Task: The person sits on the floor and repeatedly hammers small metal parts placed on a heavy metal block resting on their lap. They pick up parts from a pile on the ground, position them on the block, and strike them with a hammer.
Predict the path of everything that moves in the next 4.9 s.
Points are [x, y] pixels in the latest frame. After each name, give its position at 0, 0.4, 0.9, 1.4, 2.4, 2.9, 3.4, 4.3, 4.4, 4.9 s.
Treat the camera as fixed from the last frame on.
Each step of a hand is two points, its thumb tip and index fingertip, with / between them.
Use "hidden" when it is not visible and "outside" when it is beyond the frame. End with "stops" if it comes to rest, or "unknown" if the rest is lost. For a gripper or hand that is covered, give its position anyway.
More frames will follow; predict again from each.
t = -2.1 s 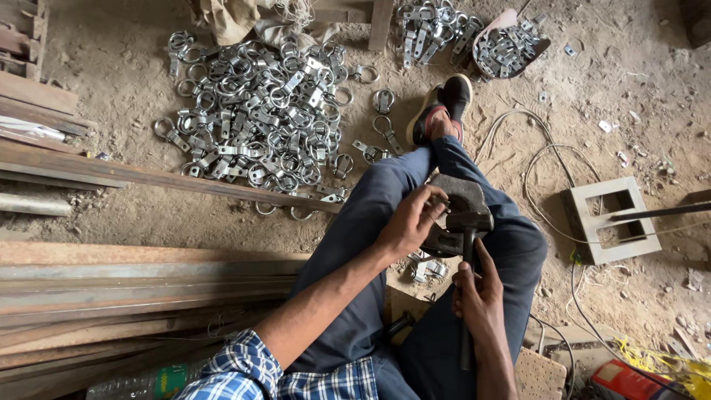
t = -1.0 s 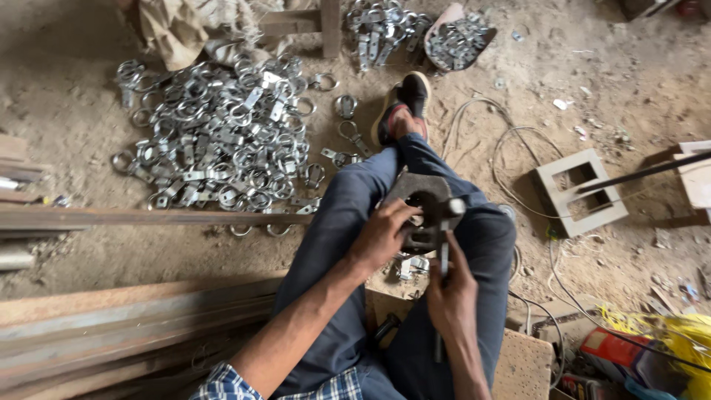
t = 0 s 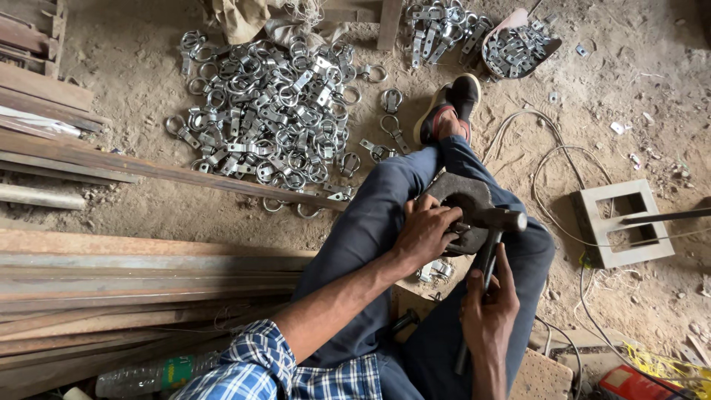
dark metal hammer: [488, 262] [465, 278] [461, 270] [485, 268] [472, 262] [472, 263] [480, 263] [487, 272] [488, 272] [474, 270]
left hand: [456, 238]/[459, 217] [450, 240]/[460, 200] [433, 230]/[461, 198] [435, 225]/[459, 206] [432, 226]/[456, 190] [433, 223]/[456, 187] [430, 221]/[452, 181] [451, 240]/[456, 220] [451, 238]/[454, 224] [443, 237]/[462, 193]
right hand: [474, 272]/[502, 245] [457, 293]/[477, 263] [451, 288]/[471, 257] [474, 277]/[501, 252] [466, 275]/[488, 245] [462, 273]/[488, 245] [467, 278]/[494, 250] [474, 277]/[503, 254] [476, 275]/[504, 253] [463, 282]/[489, 251]

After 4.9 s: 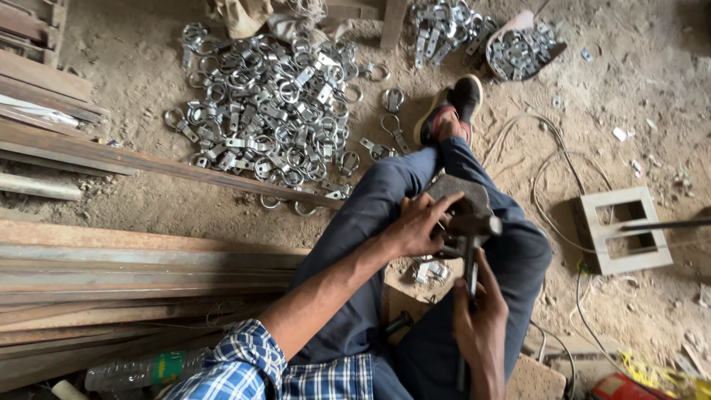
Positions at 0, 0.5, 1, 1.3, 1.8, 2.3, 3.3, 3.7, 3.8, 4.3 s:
dark metal hammer: [470, 271] [517, 260] [531, 245] [483, 267] [475, 260] [483, 258] [497, 285] [488, 286] [480, 286] [479, 268]
left hand: [439, 237]/[459, 193] [422, 223]/[438, 180] [422, 219]/[437, 177] [421, 224]/[435, 179] [423, 227]/[435, 180] [430, 222]/[442, 179] [440, 232]/[442, 219] [437, 239]/[443, 223] [439, 232]/[448, 216] [432, 232]/[436, 218]
right hand: [459, 283]/[485, 252] [496, 275]/[531, 245] [511, 262]/[544, 227] [472, 279]/[491, 244] [464, 276]/[479, 238] [473, 280]/[489, 237] [483, 294]/[507, 268] [482, 292]/[506, 267] [476, 289]/[497, 264] [475, 278]/[495, 254]

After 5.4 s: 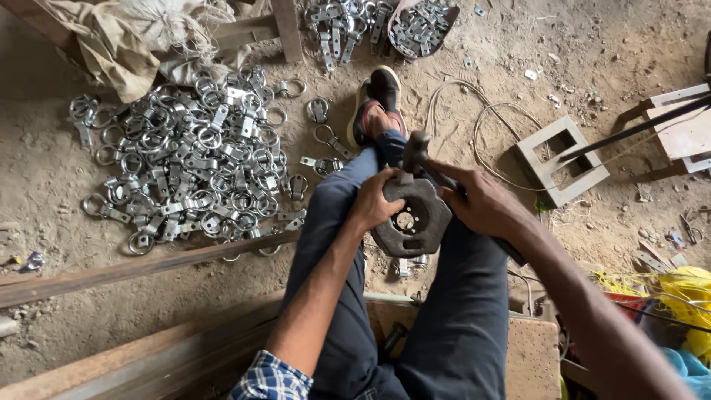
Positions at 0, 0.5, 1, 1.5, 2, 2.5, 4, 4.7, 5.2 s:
dark metal hammer: [447, 189] [452, 165] [471, 132] [464, 119] [459, 126] [483, 231] [460, 262] [509, 240] [484, 283]
small steel bracket with ring: [403, 178] [408, 167] [409, 166] [404, 170] [406, 171] [401, 194] [409, 227] stops
left hand: [404, 199]/[400, 171] [408, 195]/[402, 167] [407, 194]/[402, 167] [403, 194]/[400, 168] [402, 194]/[400, 169] [414, 201]/[408, 187] [420, 254]/[413, 230] [420, 253]/[410, 230] [423, 243]/[415, 227]
right hand: [442, 184]/[436, 148] [440, 164]/[432, 138] [461, 143]/[455, 118] [455, 136]/[455, 124] [455, 136]/[451, 104] [476, 246]/[486, 207] [448, 277]/[454, 233] [485, 265]/[505, 225] [471, 304]/[479, 263]

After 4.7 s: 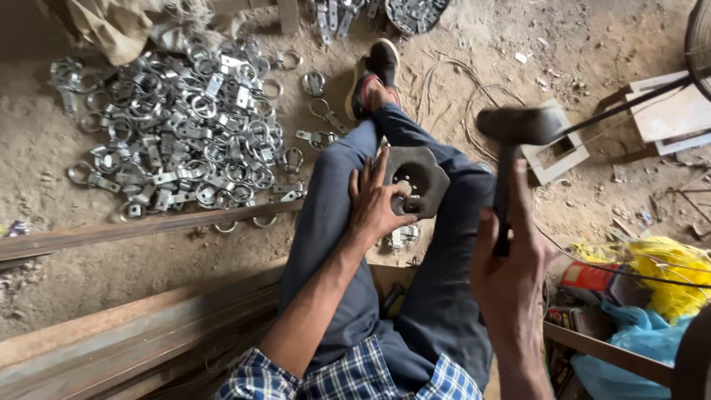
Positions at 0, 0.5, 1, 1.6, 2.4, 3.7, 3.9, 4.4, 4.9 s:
dark metal hammer: [505, 194] [477, 244] [479, 246] [474, 243] [470, 242] [466, 227] [461, 175] [458, 136] [447, 150]
small steel bracket with ring: [405, 196] [407, 192] [387, 160] [403, 147] [375, 145] [399, 143] [402, 145] stops
left hand: [415, 221]/[406, 198] [418, 211]/[410, 195] [396, 163]/[395, 153] [413, 152]/[404, 129] [371, 139]/[371, 114] [400, 171]/[405, 139] [397, 172]/[402, 143] stops
right hand: [482, 219]/[502, 181] [465, 264]/[473, 225] [475, 260]/[486, 227] [472, 257]/[482, 228] [471, 256]/[480, 226] [459, 241]/[466, 204] [454, 189]/[458, 153] [446, 149]/[445, 112] [445, 140]/[444, 113]

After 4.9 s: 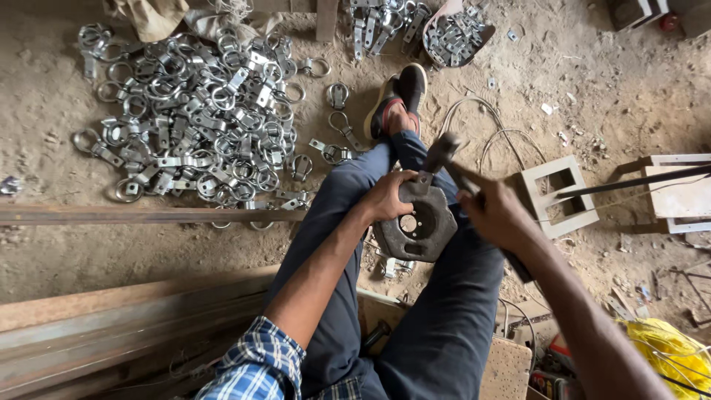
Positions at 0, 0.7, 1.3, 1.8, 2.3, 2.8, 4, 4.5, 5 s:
dark metal hammer: [468, 193] [489, 175] [484, 187] [461, 208] [456, 206] [457, 192] [474, 224] [487, 266] [480, 265]
small steel bracket with ring: [421, 181] [421, 185] [417, 189] [414, 186] [416, 185] [411, 184] [418, 175] [412, 190] [411, 197]
left hand: [413, 206]/[418, 175] [412, 206]/[418, 178] [412, 208]/[418, 181] [416, 210]/[420, 179] [415, 204]/[422, 176] [408, 202]/[414, 178] [427, 198]/[423, 160] [423, 202]/[420, 171] [403, 198]/[410, 186]
right hand: [468, 184]/[471, 156] [482, 183]/[485, 175] [471, 197]/[473, 162] [451, 213]/[449, 178] [447, 217]/[453, 182] [446, 200]/[453, 163] [461, 238]/[480, 205] [479, 268]/[497, 242] [476, 267]/[491, 239]

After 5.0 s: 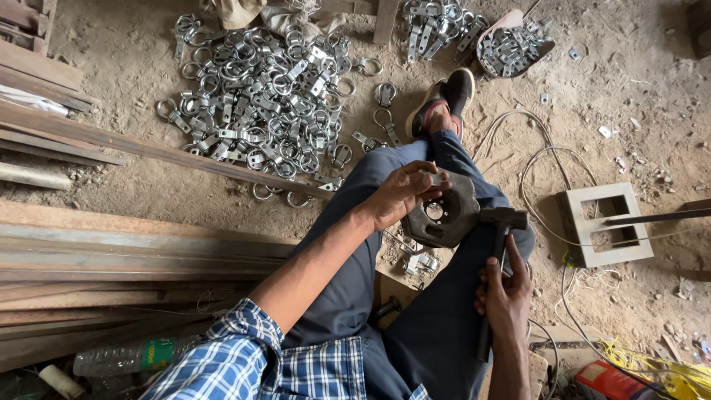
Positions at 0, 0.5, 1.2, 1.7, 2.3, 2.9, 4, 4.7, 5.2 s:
dark metal hammer: [497, 260] [502, 260] [511, 256] [511, 263] [455, 221] [446, 220] [450, 244] stops
small steel bracket with ring: [434, 180] [429, 175] [428, 183] [433, 183] [426, 187] [426, 186] [406, 149] [437, 237] [457, 236]
left hand: [425, 179]/[435, 170] [430, 181]/[439, 164] [445, 198]/[440, 165] [434, 203]/[449, 172] [430, 207]/[442, 172] [430, 209]/[443, 171] [388, 136]/[421, 146] [445, 215]/[453, 216] [454, 238]/[463, 204]
right hand: [491, 259]/[512, 237] [495, 260]/[516, 239] [498, 254]/[521, 234] [495, 261]/[516, 239] [445, 230]/[461, 193] [438, 234]/[453, 198] [440, 254]/[457, 225] [442, 246]/[474, 222] [434, 248]/[468, 217]

